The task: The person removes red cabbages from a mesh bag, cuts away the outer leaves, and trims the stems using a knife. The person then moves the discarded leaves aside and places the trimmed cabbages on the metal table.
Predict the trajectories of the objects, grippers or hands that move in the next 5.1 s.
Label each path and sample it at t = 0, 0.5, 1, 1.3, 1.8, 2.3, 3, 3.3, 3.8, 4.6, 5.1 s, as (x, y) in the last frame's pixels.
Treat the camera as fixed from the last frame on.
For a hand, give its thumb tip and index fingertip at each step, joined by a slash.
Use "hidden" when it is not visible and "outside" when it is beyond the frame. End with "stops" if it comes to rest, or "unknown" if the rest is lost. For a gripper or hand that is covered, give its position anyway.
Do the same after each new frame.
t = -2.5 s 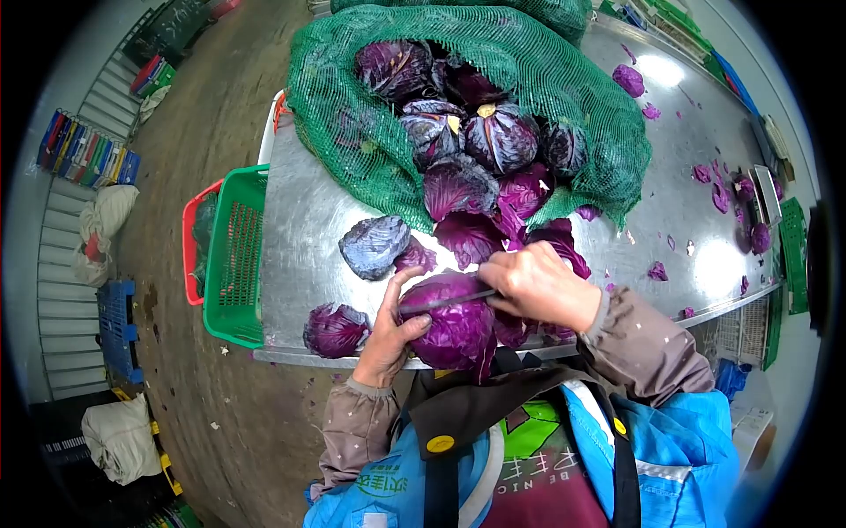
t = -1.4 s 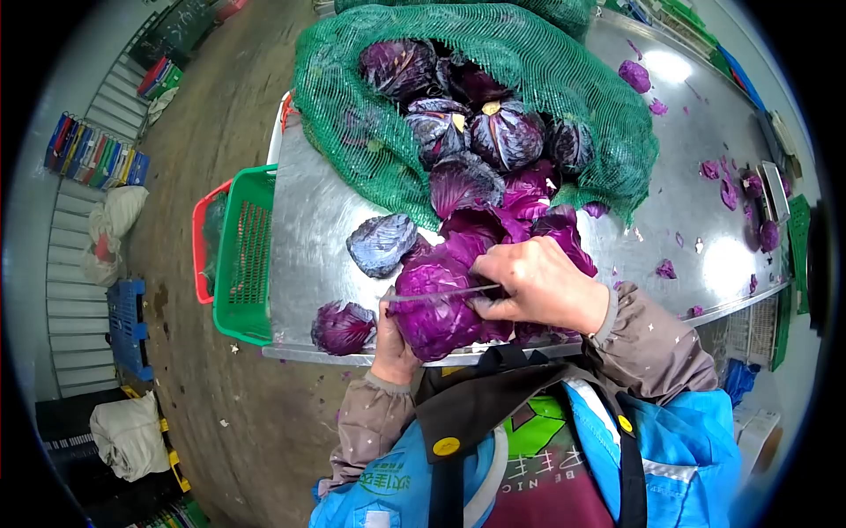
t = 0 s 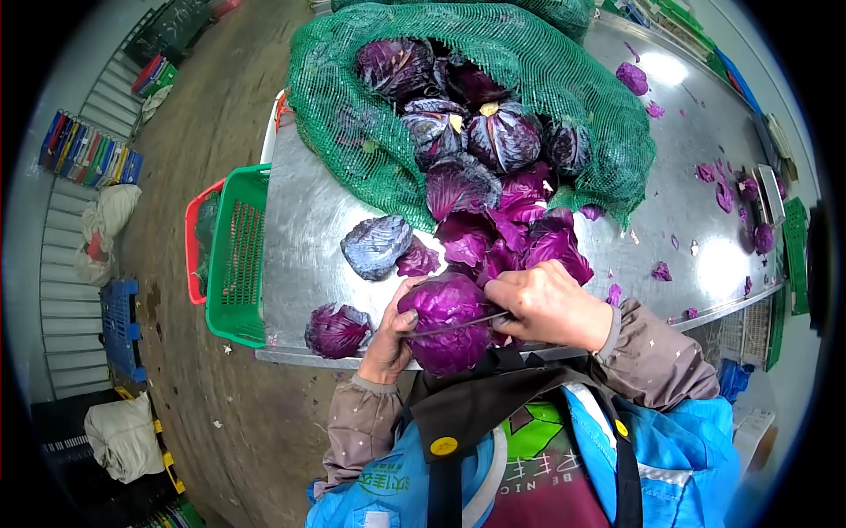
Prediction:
curved knife with wooden handle: (476, 321) (506, 257) (512, 250) (504, 298) (564, 207) (511, 246) (594, 191) (555, 214) (564, 238) (601, 188) (529, 104)
red cabbage: (446, 323) (453, 307) (471, 312) (455, 301) (449, 301) (448, 303) (413, 308) (436, 305) (464, 266) (757, 231) (757, 231)
curled purple cabbage leaf: (337, 330) (337, 330) (337, 330) (337, 330) (337, 330) (337, 330) (337, 330) (337, 330) (337, 330) (251, 309) hidden
bunch of cut cabbage leaves: (509, 248) (509, 248) (509, 248) (509, 248) (509, 248) (509, 248) (509, 248) (509, 248) (509, 248) (272, 219) (294, 195)
left hand: (414, 312)/(429, 277) (455, 346)/(377, 248) (415, 319)/(440, 282) (426, 309)/(427, 275) (443, 321)/(407, 268) (442, 320)/(410, 266) (375, 284)/(417, 265) (424, 268)/(460, 255) (512, 259)/(500, 223) (360, 204)/(358, 176) (506, 156)/(486, 152)
right hand: (498, 318)/(513, 298) (489, 287)/(477, 272) (490, 282)/(490, 266) (485, 317)/(496, 281) (527, 251)/(531, 232) (514, 265)/(519, 240) (551, 233)/(550, 214) (534, 257)/(532, 244) (568, 266)/(544, 234) (588, 217)/(585, 198) (519, 115)/(517, 121)

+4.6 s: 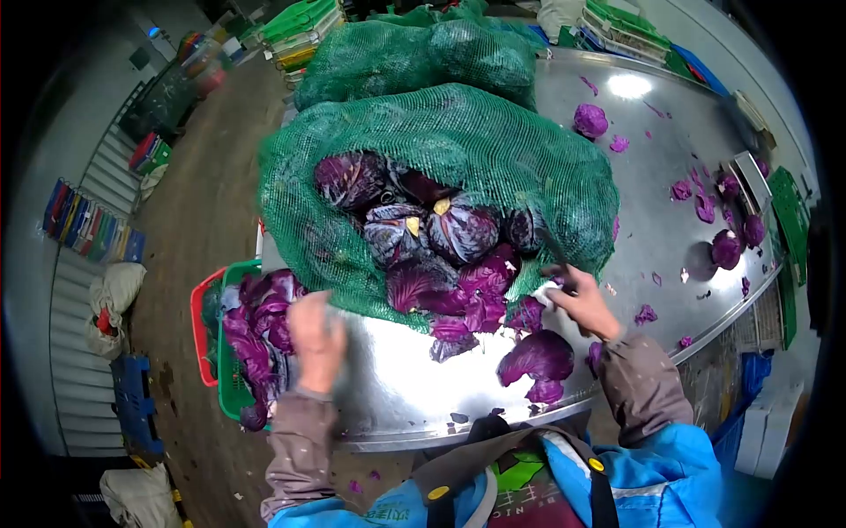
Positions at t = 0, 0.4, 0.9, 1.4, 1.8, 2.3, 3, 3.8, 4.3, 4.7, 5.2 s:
curved knife with wooden handle: (559, 261) (480, 189) (473, 269) (460, 360) (459, 337) (457, 357) (423, 333) (418, 360) (432, 317) (436, 357) (416, 357)
red cabbage: (463, 230) (459, 227) (423, 322) (415, 366) (425, 355) (388, 387) (421, 373) (410, 375) (416, 376) (395, 392) (411, 379)
bunch of cut cabbage leaves: (264, 330) (281, 303) stops
left hand: (334, 318)/(329, 295) (464, 248)/(449, 242) (406, 348)/(369, 308) (421, 383)/(380, 344) (436, 358)/(395, 327) (394, 404)/(354, 372) (438, 387)/(396, 352) (431, 396)/(380, 358) (428, 401)/(382, 359) (405, 406)/(351, 382) (431, 390)/(377, 365)
right hand: (548, 295)/(545, 275) (470, 207)/(473, 207) (462, 342)/(470, 297) (478, 387)/(467, 364) (478, 351)/(468, 337) (462, 380)/(470, 358) (435, 344)/(426, 329) (443, 374)/(420, 352) (436, 329)/(438, 312) (442, 375)/(442, 355) (425, 365)/(400, 348)

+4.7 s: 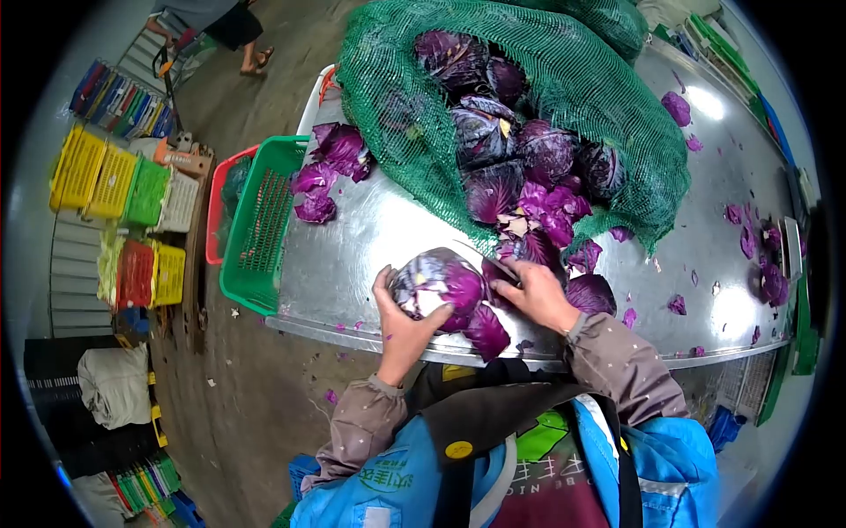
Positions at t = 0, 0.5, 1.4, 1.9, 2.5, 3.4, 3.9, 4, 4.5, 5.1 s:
curved knife with wooden handle: (492, 263) (479, 252) (476, 244) (477, 212) (482, 253) (486, 260) (479, 217) (488, 218) (530, 234) (456, 264)
red cabbage: (438, 289) (462, 278) (460, 270) (474, 266) (450, 279) (470, 269) (474, 258) (480, 264) (446, 295) (459, 285)
left hand: (448, 306)/(392, 266) (480, 296)/(431, 251) (474, 303)/(432, 241) (484, 306)/(442, 248) (469, 310)/(417, 261) (485, 296)/(434, 242) (488, 288)/(441, 234) (489, 299)/(445, 240) (462, 309)/(404, 266) (495, 297)/(435, 252)
right hand: (495, 283)/(498, 263) (484, 264)/(466, 236) (487, 256)/(474, 225) (490, 218)/(490, 210) (487, 282)/(504, 270) (508, 278)/(486, 250) (494, 228)/(481, 201) (495, 234)/(492, 208) (516, 262)/(519, 240) (482, 276)/(457, 253)

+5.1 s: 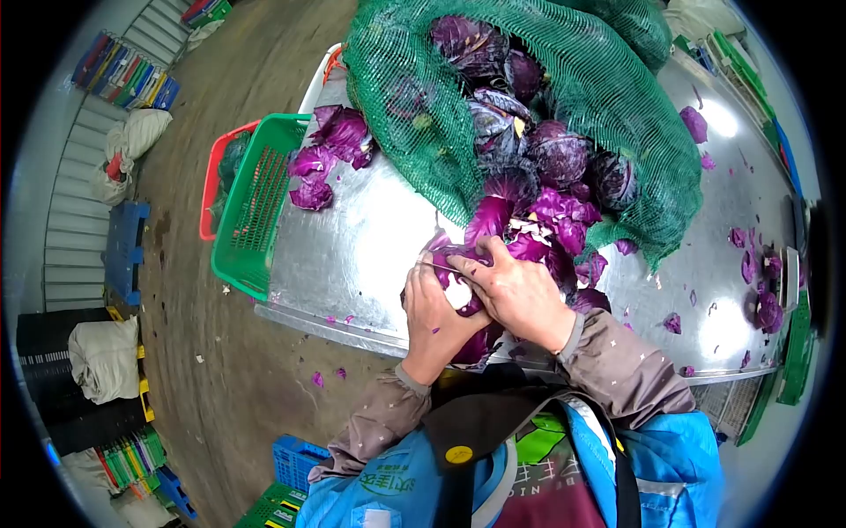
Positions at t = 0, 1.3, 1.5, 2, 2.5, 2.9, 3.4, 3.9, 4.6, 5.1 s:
curved knife with wooden handle: (456, 271) (495, 236) (487, 248) (467, 253) (465, 254) (472, 265) (474, 269) (463, 268) (460, 241) (443, 303)
red cabbage: (457, 290) (453, 288) (457, 282) (442, 298) (440, 300) (441, 303) (482, 359) (445, 339) (459, 302) (429, 282)
left hand: (494, 305)/(435, 254) (457, 322)/(404, 268) (460, 320)/(406, 269) (432, 307)/(401, 261) (428, 308)/(408, 267) (444, 316)/(419, 273) (459, 323)/(433, 283) (417, 310)/(399, 273) (421, 316)/(428, 253) (390, 267)/(410, 234)
right hand: (483, 284)/(458, 258) (473, 266)/(492, 238) (474, 279)/(484, 261) (473, 274)/(474, 258) (451, 287)/(470, 251) (467, 289)/(471, 272) (476, 282)/(487, 277) (467, 282)/(479, 278) (459, 261)/(469, 239) (455, 322)/(444, 286)

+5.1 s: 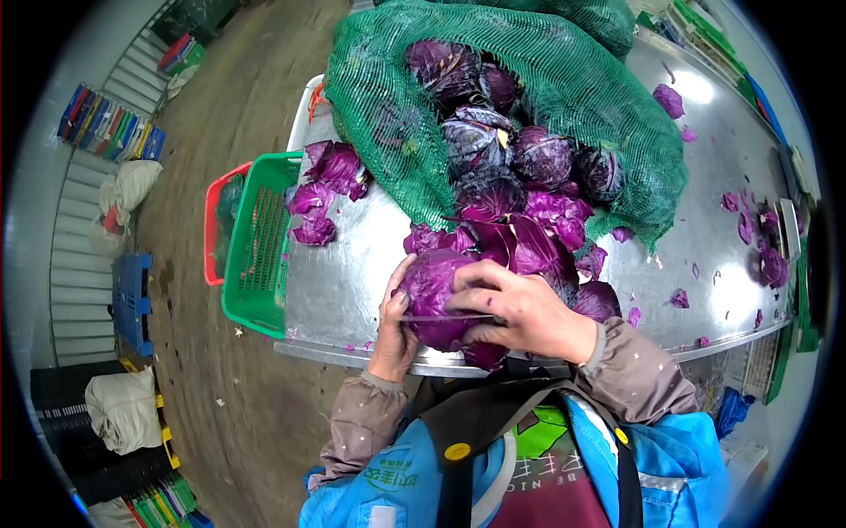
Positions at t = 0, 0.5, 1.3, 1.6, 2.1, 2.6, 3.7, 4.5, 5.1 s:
curved knife with wooden handle: (456, 317) (490, 265) (672, 319) (697, 293) (566, 155) (593, 168) (518, 261) (478, 271) (487, 258)
red cabbage: (443, 300) (418, 316) (690, 285) (764, 213) stops
small red cabbage: (542, 157) (542, 157) (542, 157) (542, 157) (541, 153) (550, 184) (502, 273) (471, 281) (446, 286)
bunch of cut cabbage leaves: (512, 257) (512, 257) (490, 269) (377, 260) (316, 225) stops
left hand: (401, 291)/(415, 257) (402, 293)/(454, 271) (553, 322)/(571, 295) (413, 282)/(419, 267) (540, 191)/(513, 179) (548, 208)/(512, 190) (511, 301)/(481, 248) (491, 306)/(449, 253) (438, 300)/(403, 275)
right hand: (470, 333)/(455, 301) (477, 312)/(475, 251) (698, 315)/(681, 299) (697, 288)/(689, 279) (563, 167)/(577, 148) (575, 200)/(589, 164) (532, 280)/(530, 270) (503, 288)/(480, 263) (486, 271)/(488, 257)

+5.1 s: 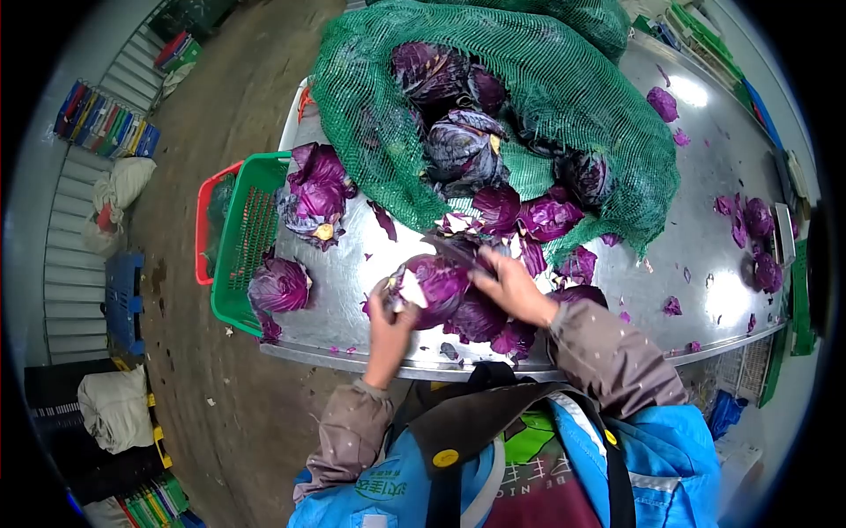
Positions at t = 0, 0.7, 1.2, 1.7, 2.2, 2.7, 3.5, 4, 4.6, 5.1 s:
curved knife with wooden handle: (471, 261) (514, 270) (464, 241) (477, 249) (457, 263) (463, 232) (458, 243) (485, 241) (487, 236) (487, 268)
small red cabbage: (430, 289) (450, 278) (459, 268) (433, 291) (450, 280) (459, 270) (457, 271) (450, 280) (446, 288) (453, 275)
left hand: (421, 304)/(387, 278) (469, 303)/(417, 257) (483, 284)/(435, 242) (435, 323)/(392, 269) (474, 297)/(425, 257) (478, 287)/(433, 247) (484, 294)/(433, 254) (475, 303)/(423, 261) (466, 309)/(420, 270) (458, 293)/(441, 252)
right hand: (469, 275)/(473, 261) (524, 307)/(518, 272) (489, 264)/(466, 231) (473, 272)/(482, 241) (481, 283)/(460, 255) (475, 247)/(476, 233) (481, 264)/(457, 245) (475, 279)/(494, 229) (492, 260)/(495, 233) (474, 288)/(483, 265)

